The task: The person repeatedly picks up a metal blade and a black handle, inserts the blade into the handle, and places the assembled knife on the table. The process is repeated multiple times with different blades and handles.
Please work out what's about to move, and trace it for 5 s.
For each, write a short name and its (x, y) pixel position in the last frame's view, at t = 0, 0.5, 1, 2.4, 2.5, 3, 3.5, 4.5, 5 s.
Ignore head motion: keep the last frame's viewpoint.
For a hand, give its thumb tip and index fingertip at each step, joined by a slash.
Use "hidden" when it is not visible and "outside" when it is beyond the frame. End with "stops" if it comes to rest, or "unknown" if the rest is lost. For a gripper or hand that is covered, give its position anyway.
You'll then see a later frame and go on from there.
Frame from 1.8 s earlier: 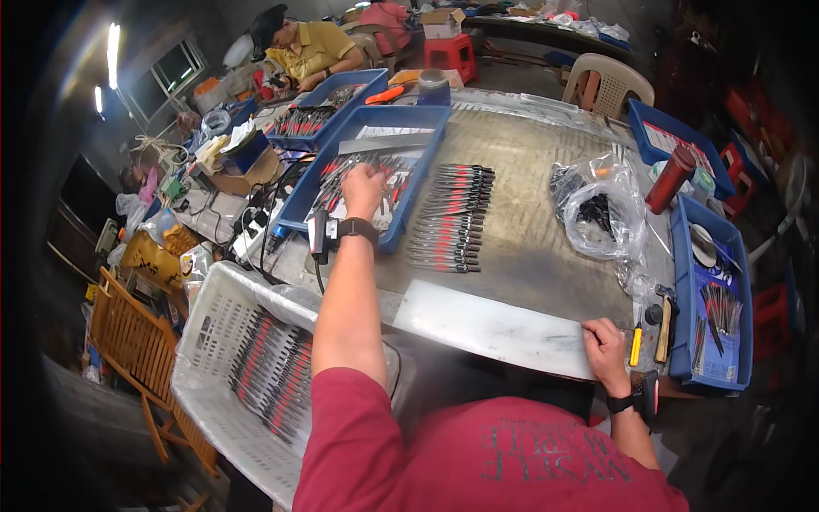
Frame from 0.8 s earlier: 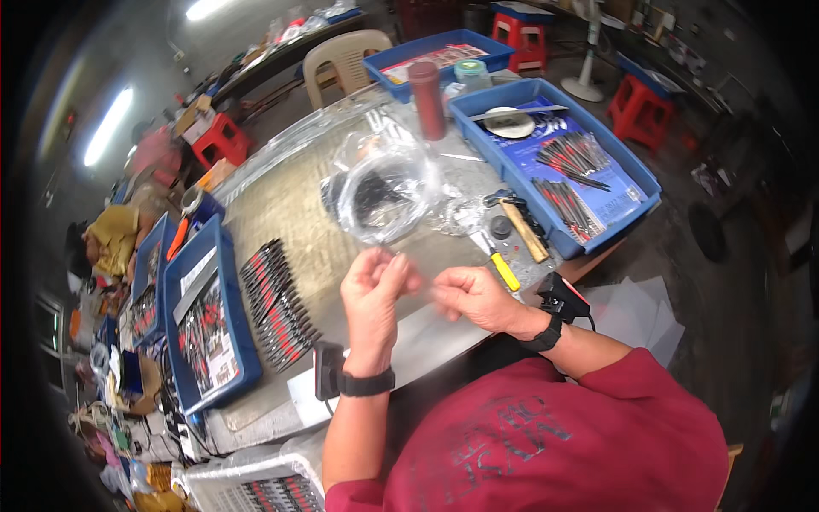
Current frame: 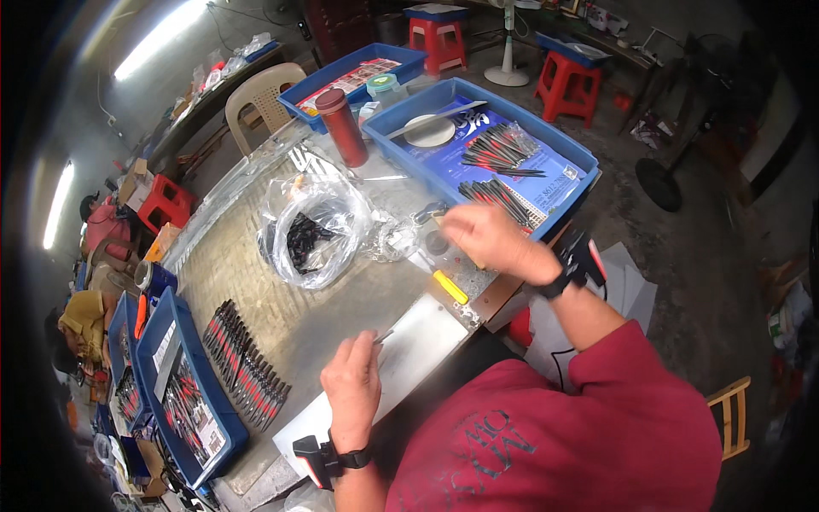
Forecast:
metal blade with red band: (377, 342) (378, 347) (382, 351) (381, 352) (381, 357) (387, 354) stops
metal blade with red band: hidden hidden hidden (405, 313) (396, 332) (395, 345) (397, 348) stops
left hand: (374, 349)/(373, 336) (378, 353)/(376, 344) (384, 358)/(380, 350) (371, 343)/(377, 339) (367, 343)/(377, 339) (373, 343)/(384, 344) (379, 342)/(388, 345) (374, 339)/(385, 347) (373, 338)/(381, 336)
right hand: (451, 233)/(451, 229) (517, 193)/(522, 193) (511, 199)/(520, 203) (414, 325)/(410, 319) (404, 345)/(399, 340) (401, 355)/(394, 355) (403, 358)/(397, 357) (398, 360)/(393, 361) (394, 356)/(393, 359)

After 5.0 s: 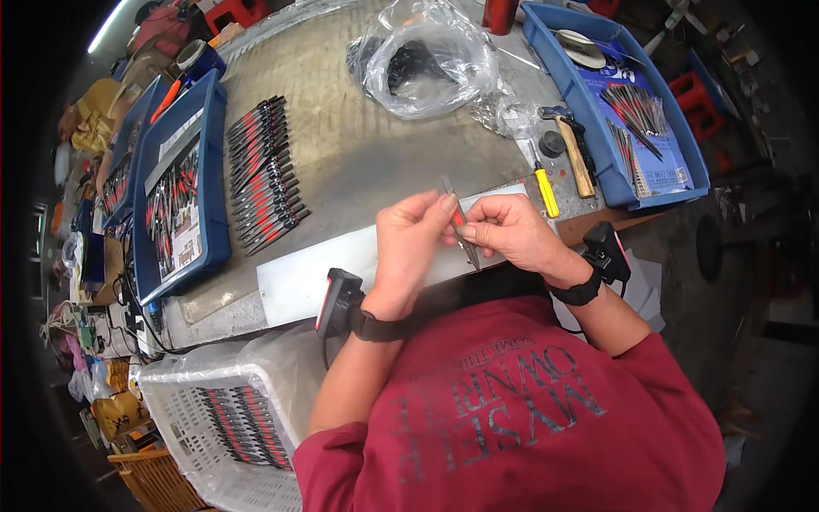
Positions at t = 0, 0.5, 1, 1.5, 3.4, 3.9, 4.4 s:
metal blade with red band: (458, 227) (456, 224) (454, 223) (453, 224) (437, 227) (437, 225) (443, 217)
left hand: (451, 198)/(458, 201) (452, 198)/(457, 209) (450, 193)/(455, 203) (450, 194)/(454, 204) (427, 198)/(431, 202) (429, 197)/(432, 203) (429, 189)/(435, 194)
right hand: (462, 230)/(455, 233) (458, 228)/(455, 233) (455, 225)/(451, 232) (454, 225)/(452, 231) (628, 155)/(631, 158) (626, 166)/(634, 165) (634, 165)/(639, 170)

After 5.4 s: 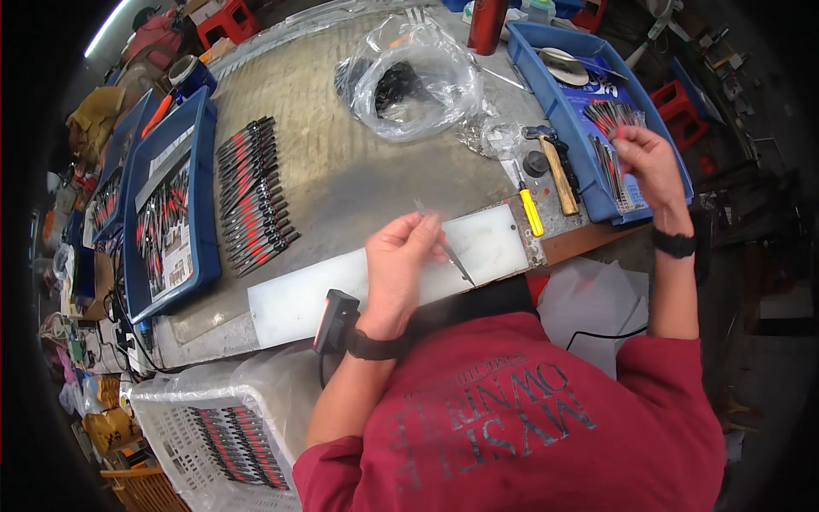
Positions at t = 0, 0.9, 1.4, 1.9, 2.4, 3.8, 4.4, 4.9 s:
metal blade with red band: (445, 247) (451, 255) (451, 253) (451, 254) (446, 246) (437, 237) (433, 233) (405, 219)
metal blade with red band: (614, 133) (462, 251) (459, 250) (457, 251) (450, 245) (439, 235) (435, 232) (407, 216)
left hand: (433, 217)/(440, 223) (446, 231)/(453, 240) (446, 234)/(452, 239) (447, 234)/(453, 240) (439, 220)/(445, 227) (424, 208)/(430, 210) (418, 206)/(425, 208) (391, 194)/(399, 195)
right hand: (615, 146)/(614, 145) (456, 258)/(450, 255) (458, 254)/(448, 253) (458, 253)/(448, 254) (444, 243)/(441, 248) (432, 228)/(434, 235) (433, 222)/(433, 232) (438, 216)/(437, 230)

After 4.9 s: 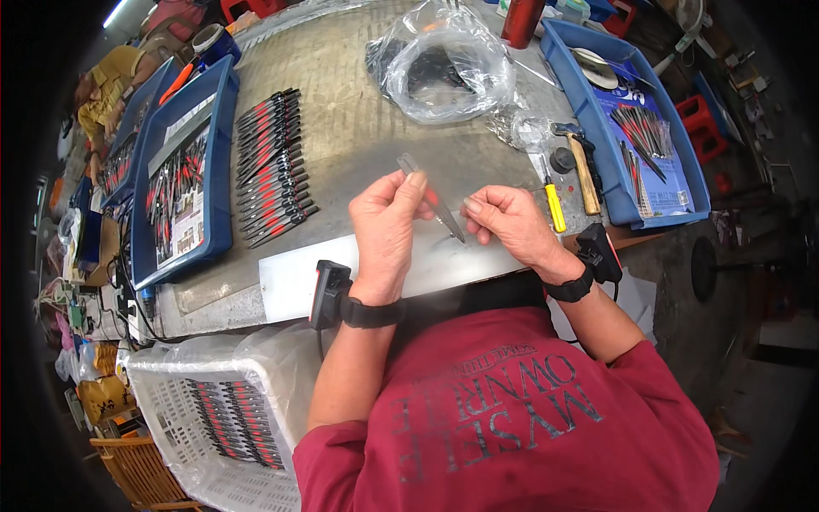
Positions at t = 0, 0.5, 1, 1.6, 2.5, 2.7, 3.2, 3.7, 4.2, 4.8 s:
metal blade with red band: (431, 201) (434, 202) (435, 202) (394, 184) (348, 157) (349, 157) (363, 160) (367, 155) (372, 157) (417, 200)
metal blade with red band: (434, 198) (437, 199) (437, 200) (397, 181) (351, 153) (350, 155) (367, 156) (372, 152) (377, 155) (421, 199)
left hand: (420, 174)/(427, 176) (421, 175)/(429, 179) (423, 175)/(430, 180) (371, 162)/(381, 163) (328, 137)/(339, 139) (328, 137)/(338, 146) (351, 129)/(358, 141) (359, 120)/(364, 136) (367, 122)/(372, 137) (421, 171)/(418, 193)
right hand: (464, 201)/(462, 216) (473, 194)/(468, 207) (475, 194)/(470, 208) (477, 198)/(476, 212) (485, 198)/(482, 211) stops

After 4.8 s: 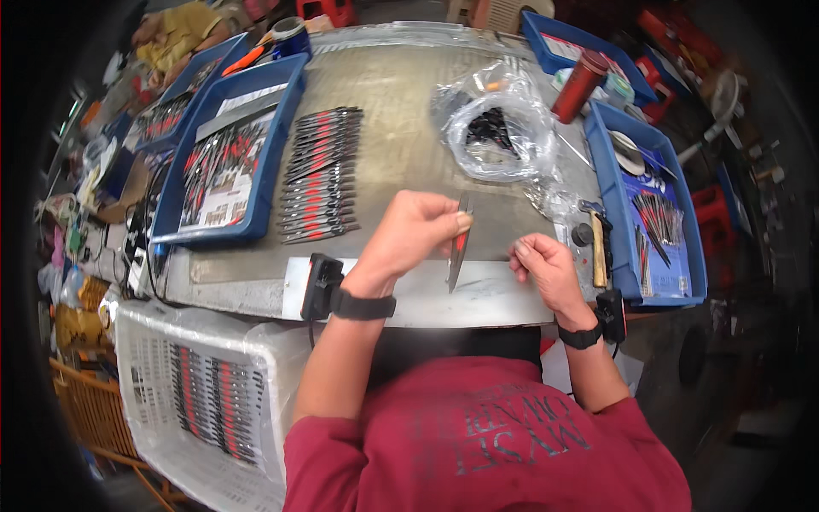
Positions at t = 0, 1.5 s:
left hand: (468, 218)/(460, 237) (472, 250)/(469, 243)
right hand: (517, 244)/(510, 254) (499, 202)/(502, 210)

